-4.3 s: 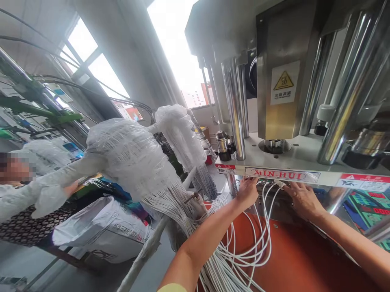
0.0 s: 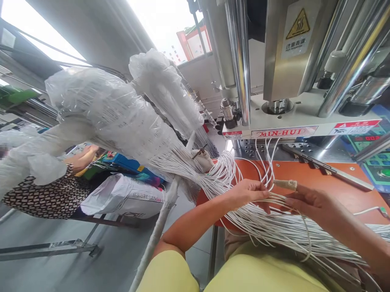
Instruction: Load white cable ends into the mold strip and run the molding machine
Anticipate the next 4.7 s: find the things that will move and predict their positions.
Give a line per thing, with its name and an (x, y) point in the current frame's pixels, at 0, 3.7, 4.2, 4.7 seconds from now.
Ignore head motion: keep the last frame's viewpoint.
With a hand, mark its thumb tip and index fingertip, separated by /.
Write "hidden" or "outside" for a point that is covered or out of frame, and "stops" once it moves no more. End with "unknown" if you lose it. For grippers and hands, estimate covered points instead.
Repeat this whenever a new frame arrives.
long metal mold strip: (326, 168) hidden (312, 165) (317, 168)
bunch of white cables with connector ends: (277, 200) (290, 190) (292, 192) (289, 190)
left hand: (276, 194)/(269, 200) (317, 189)/(314, 196) (316, 189)/(310, 191) unknown

